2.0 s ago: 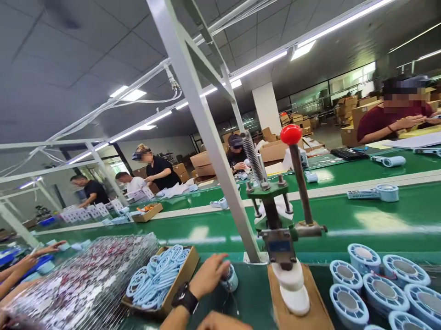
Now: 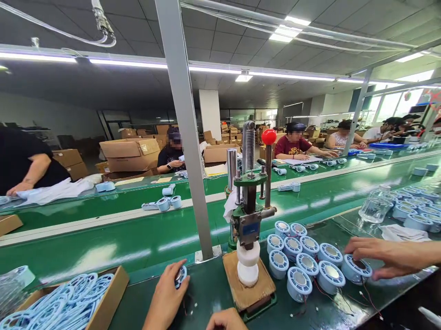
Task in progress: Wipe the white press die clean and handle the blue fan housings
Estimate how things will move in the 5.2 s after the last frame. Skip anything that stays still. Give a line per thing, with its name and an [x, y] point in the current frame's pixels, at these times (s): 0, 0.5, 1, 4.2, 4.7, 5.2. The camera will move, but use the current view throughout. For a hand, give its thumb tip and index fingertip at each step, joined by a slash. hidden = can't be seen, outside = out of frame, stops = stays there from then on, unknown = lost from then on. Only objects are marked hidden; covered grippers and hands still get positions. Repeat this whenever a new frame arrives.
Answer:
white wiping cloth: [231, 205] [231, 205] [231, 205] outside outside outside
round blue fan housing: [180, 276] [171, 282] [161, 290] stops

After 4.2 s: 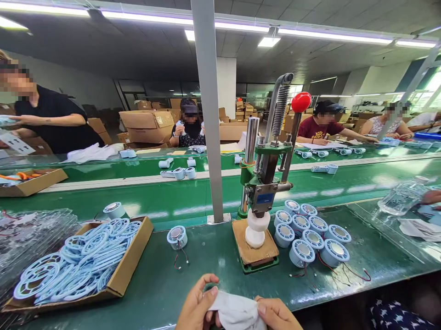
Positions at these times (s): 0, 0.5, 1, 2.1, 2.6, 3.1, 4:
white wiping cloth: [236, 312] [234, 304] [231, 297] [227, 294] [230, 290] [233, 285] [248, 251]

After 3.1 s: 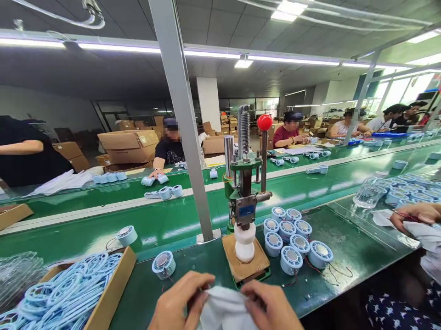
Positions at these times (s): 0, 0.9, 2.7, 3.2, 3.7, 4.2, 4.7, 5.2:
white wiping cloth: [226, 312] [242, 270] [241, 265] [241, 261] [243, 259] [238, 262] [235, 265] [238, 267]
left hand: [212, 280]/[218, 275] [243, 238]/[243, 242] unknown
right hand: [250, 293]/[241, 287] [254, 242]/[244, 241] [260, 248]/[258, 239] [259, 247]/[255, 238] [252, 253]/[247, 234] [253, 258]/[239, 242] [250, 266]/[242, 249] [252, 266]/[242, 252]

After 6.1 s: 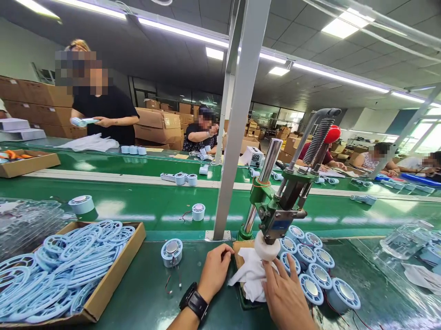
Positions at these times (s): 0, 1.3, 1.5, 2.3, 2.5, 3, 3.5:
white wiping cloth: [251, 273] [257, 262] [271, 261] [292, 255] [295, 253] [301, 251] [289, 256]
left hand: [229, 252]/[236, 256] [234, 249]/[238, 254] [233, 248]/[237, 253] [236, 245]/[237, 249] [242, 250]/[244, 251] [248, 248]/[251, 253] [260, 265]/[265, 250]
right hand: [266, 276]/[260, 261] [268, 276]/[257, 256] [283, 266]/[274, 264] [298, 282]/[298, 279] [295, 281]/[293, 276] [288, 283]/[286, 277] [288, 285]/[289, 282]

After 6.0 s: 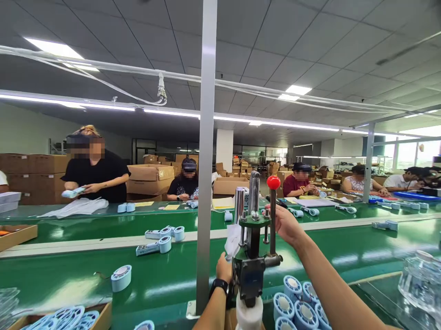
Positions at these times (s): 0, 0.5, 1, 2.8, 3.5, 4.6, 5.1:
round blue fan housing: hidden [228, 275] outside outside stops
round blue fan housing: [121, 278] [121, 278] [121, 278] outside outside outside outside
right hand: [268, 204]/[263, 208] [309, 307]/[305, 305] outside outside outside outside outside

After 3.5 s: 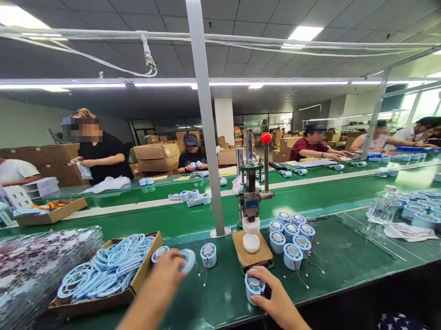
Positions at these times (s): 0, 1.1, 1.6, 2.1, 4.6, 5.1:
round blue fan housing: [208, 255] [208, 255] [208, 255] [208, 255] hidden [205, 231]
round blue fan housing: [254, 287] [239, 264] [239, 261] hidden hidden hidden
blue fan grille ring: [185, 261] [240, 283] [242, 283] hidden hidden hidden
left hand: [180, 273]/[184, 271] [235, 288]/[228, 261] [240, 291]/[231, 265] unknown
right hand: [254, 297]/[247, 275] [249, 305]/[244, 268] [242, 301]/[246, 264] unknown

